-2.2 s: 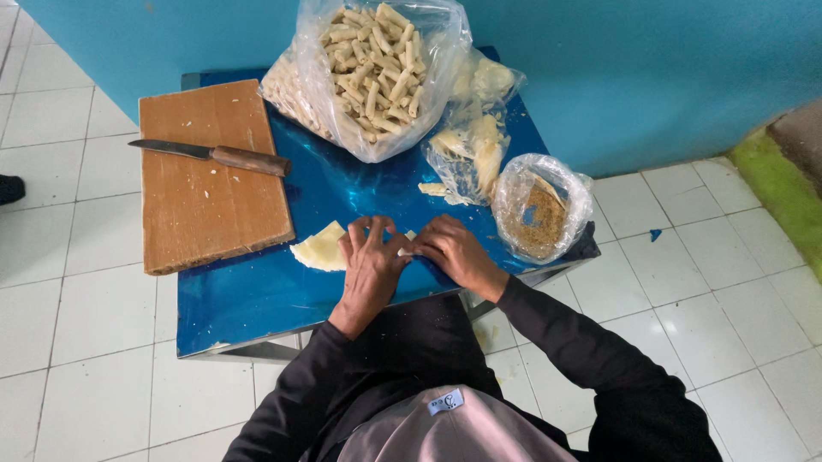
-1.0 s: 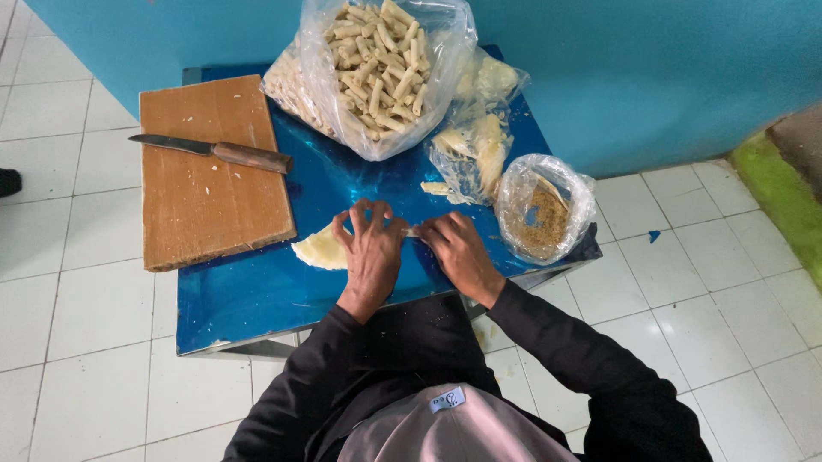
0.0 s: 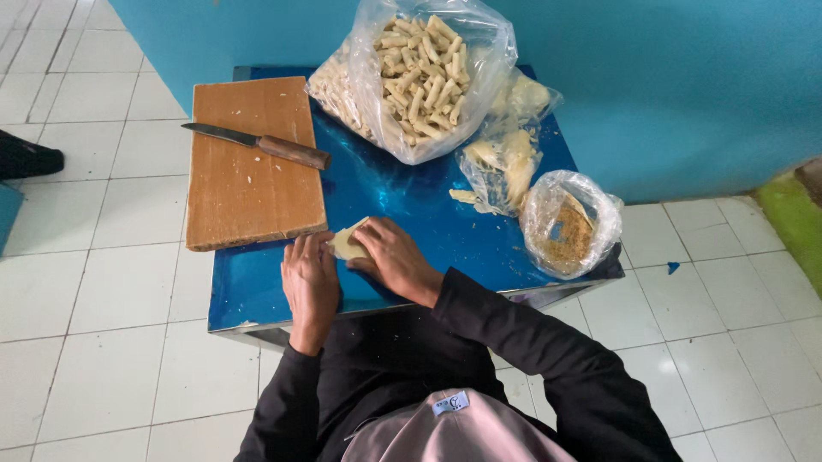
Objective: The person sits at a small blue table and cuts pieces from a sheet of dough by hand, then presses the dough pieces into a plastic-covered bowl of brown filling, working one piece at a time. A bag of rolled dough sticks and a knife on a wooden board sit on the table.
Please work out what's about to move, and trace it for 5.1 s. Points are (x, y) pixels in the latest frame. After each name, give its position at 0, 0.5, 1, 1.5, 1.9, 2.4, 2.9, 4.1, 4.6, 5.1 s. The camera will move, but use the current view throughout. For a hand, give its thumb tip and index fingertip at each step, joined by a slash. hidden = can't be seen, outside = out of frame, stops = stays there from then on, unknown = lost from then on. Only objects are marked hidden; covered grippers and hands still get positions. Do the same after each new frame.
thin dough wrapper: (352, 240) (386, 226) (427, 249) (436, 247) stops
thin dough wrapper: hidden hidden hidden (364, 236) (432, 207) (468, 206) (408, 242) hidden hidden hidden
left hand: (328, 248)/(330, 235) (354, 250)/(339, 228) (341, 243)/(339, 232) (356, 228)/(348, 213) (389, 238)/(376, 226) (419, 252)/(417, 238) (385, 239)/(388, 235) (417, 272)/(424, 257) (412, 270)/(421, 253) (417, 272)/(417, 259)
right hand: (348, 259)/(351, 239) (392, 211)/(385, 214) (446, 252)/(433, 234) (358, 238)/(368, 234) (444, 203)/(437, 197) (477, 207)/(473, 202) (439, 247)/(436, 235) (504, 171)/(480, 174) (517, 170)/(484, 170) (459, 239)/(435, 225)

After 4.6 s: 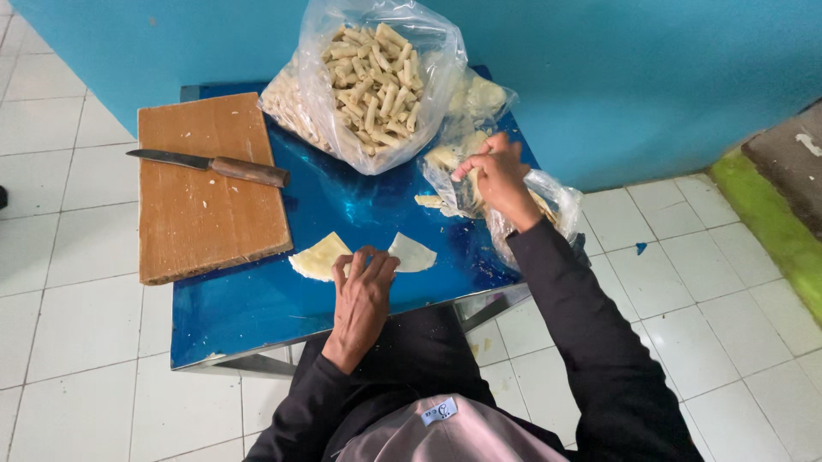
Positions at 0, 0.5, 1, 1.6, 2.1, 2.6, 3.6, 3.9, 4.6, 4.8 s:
left hand: (387, 278)/(395, 260) (393, 279)/(391, 267) (391, 267)/(376, 257) (387, 262)/(379, 260) (382, 261)/(379, 250) (395, 256)/(389, 239) (395, 264)/(398, 249) (399, 267)/(406, 254) (402, 260)/(401, 252) (404, 256)/(397, 252)
right hand: (482, 169)/(450, 172) (432, 243)/(407, 231) (436, 243)/(415, 230) (528, 237)/(512, 232) (519, 229)/(521, 232) (414, 264)/(401, 255) (442, 274)/(433, 257) (419, 270)/(416, 254) (411, 260)/(411, 251) (410, 259)/(407, 252)

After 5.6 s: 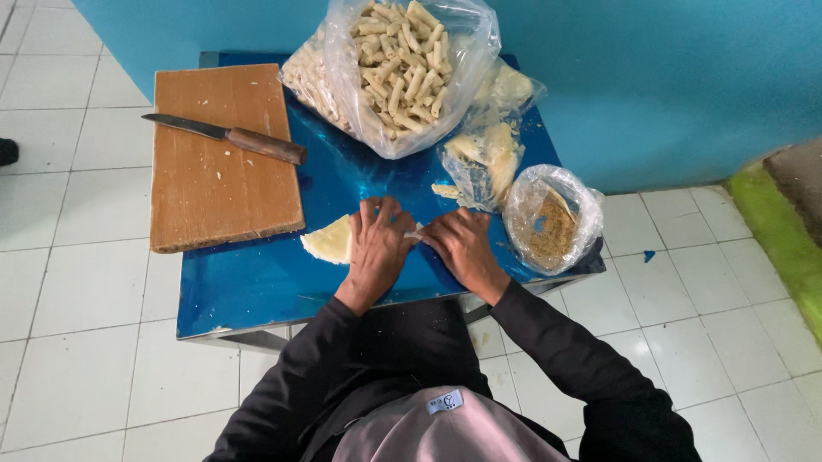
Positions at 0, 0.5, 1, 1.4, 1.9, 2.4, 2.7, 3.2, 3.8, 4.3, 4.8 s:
left hand: (413, 241)/(411, 228) (407, 229)/(412, 224) (381, 224)/(370, 223) (360, 227)/(352, 217) (369, 236)/(363, 232) (352, 239)/(347, 234) (337, 243)/(333, 239) (325, 248)/(322, 243) (327, 246)/(321, 237) (333, 246)/(321, 225) (331, 232)/(324, 217)
right hand: (425, 238)/(425, 232) (433, 232)/(425, 224) (421, 223)/(415, 216) (475, 58)/(467, 38) (558, 213)/(562, 205) (559, 233)/(540, 227) (587, 253)/(592, 246) (587, 243)/(585, 235) (569, 264)/(578, 259) (579, 259)/(577, 242) (587, 260)/(599, 251)

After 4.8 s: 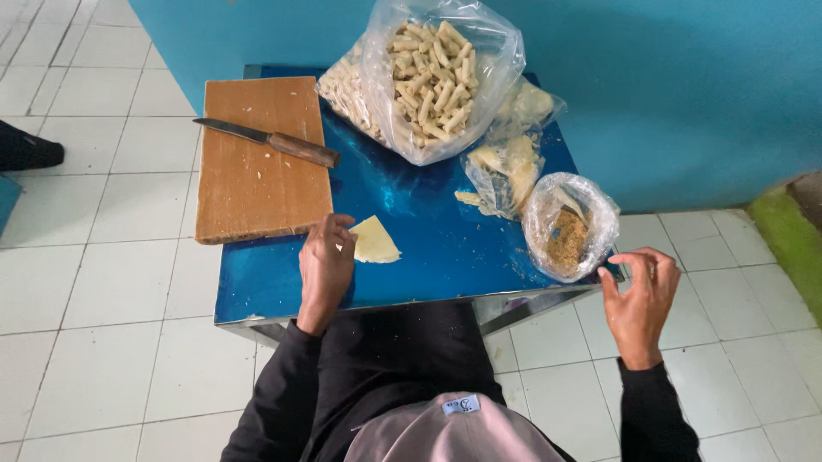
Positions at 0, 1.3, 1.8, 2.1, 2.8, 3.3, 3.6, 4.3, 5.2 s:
thin dough wrapper: hidden (419, 234) (461, 239) stops
thin dough wrapper: hidden hidden (377, 229) (405, 216) (426, 262) (433, 265) stops
left hand: (354, 236)/(348, 221) (364, 233)/(354, 212) (355, 225)/(346, 210) (364, 249)/(366, 234) (386, 261)/(390, 247) (423, 296)/(430, 273) stops
right hand: (605, 273)/(617, 265) (423, 252)/(416, 232) (379, 233)/(388, 235) (411, 213)/(414, 217) (436, 284)/(422, 271) (534, 200)/(506, 186) (504, 185)/(510, 191) (523, 204)/(507, 211) (464, 265)/(427, 248)

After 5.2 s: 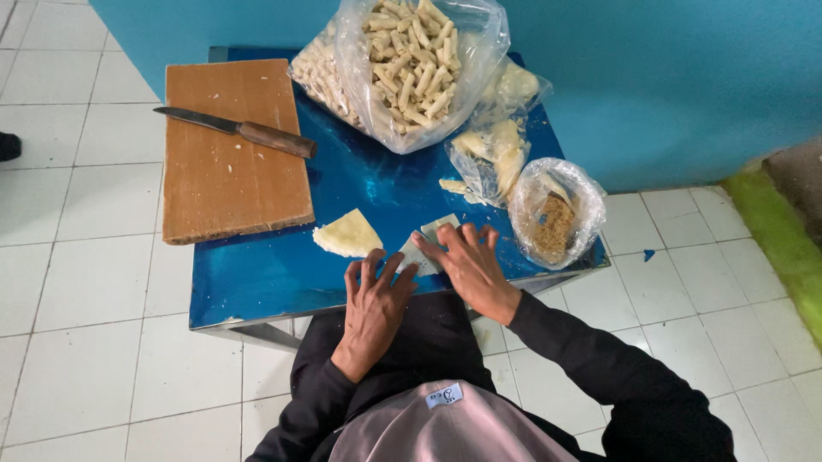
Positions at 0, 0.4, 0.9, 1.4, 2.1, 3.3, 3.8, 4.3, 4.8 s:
left hand: (411, 289)/(413, 265) (407, 285)/(408, 262) (398, 269)/(385, 260) (397, 264)/(392, 252) (413, 281)/(408, 249) (414, 283)/(415, 258) (404, 250)/(406, 247) (406, 255)/(405, 255) (412, 255)/(410, 248)
right hand: (451, 253)/(413, 237) (539, 219)/(521, 216) (543, 253)/(546, 247) (484, 236)/(487, 239) (455, 286)/(431, 264) (432, 273)/(422, 261) (420, 250)/(420, 245) (416, 266)/(418, 255) (419, 256)/(419, 248)

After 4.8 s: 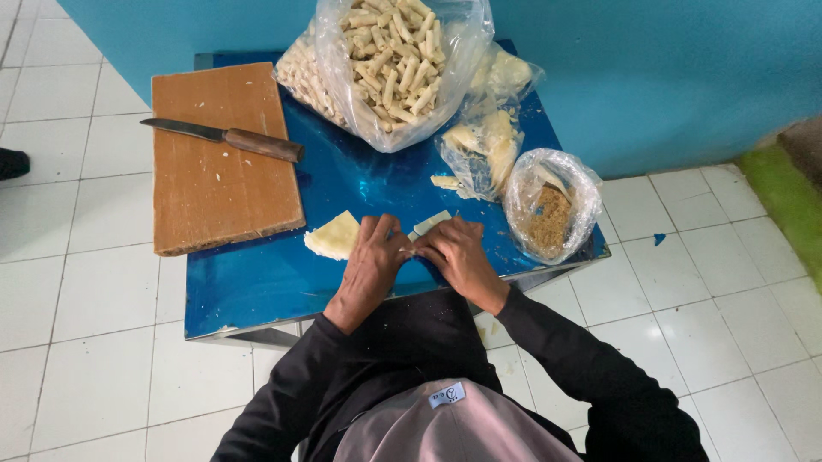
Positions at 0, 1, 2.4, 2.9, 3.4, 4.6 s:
left hand: (411, 252)/(408, 245) (403, 243)/(404, 234) (423, 222)/(414, 216) (403, 238)/(399, 224) (397, 240)/(396, 222) (401, 245)/(395, 223)
right hand: (418, 252)/(418, 245) (426, 247)/(422, 241) (511, 174)/(493, 172) (470, 152)/(469, 152) (471, 160)/(447, 153) (441, 234)/(425, 221)

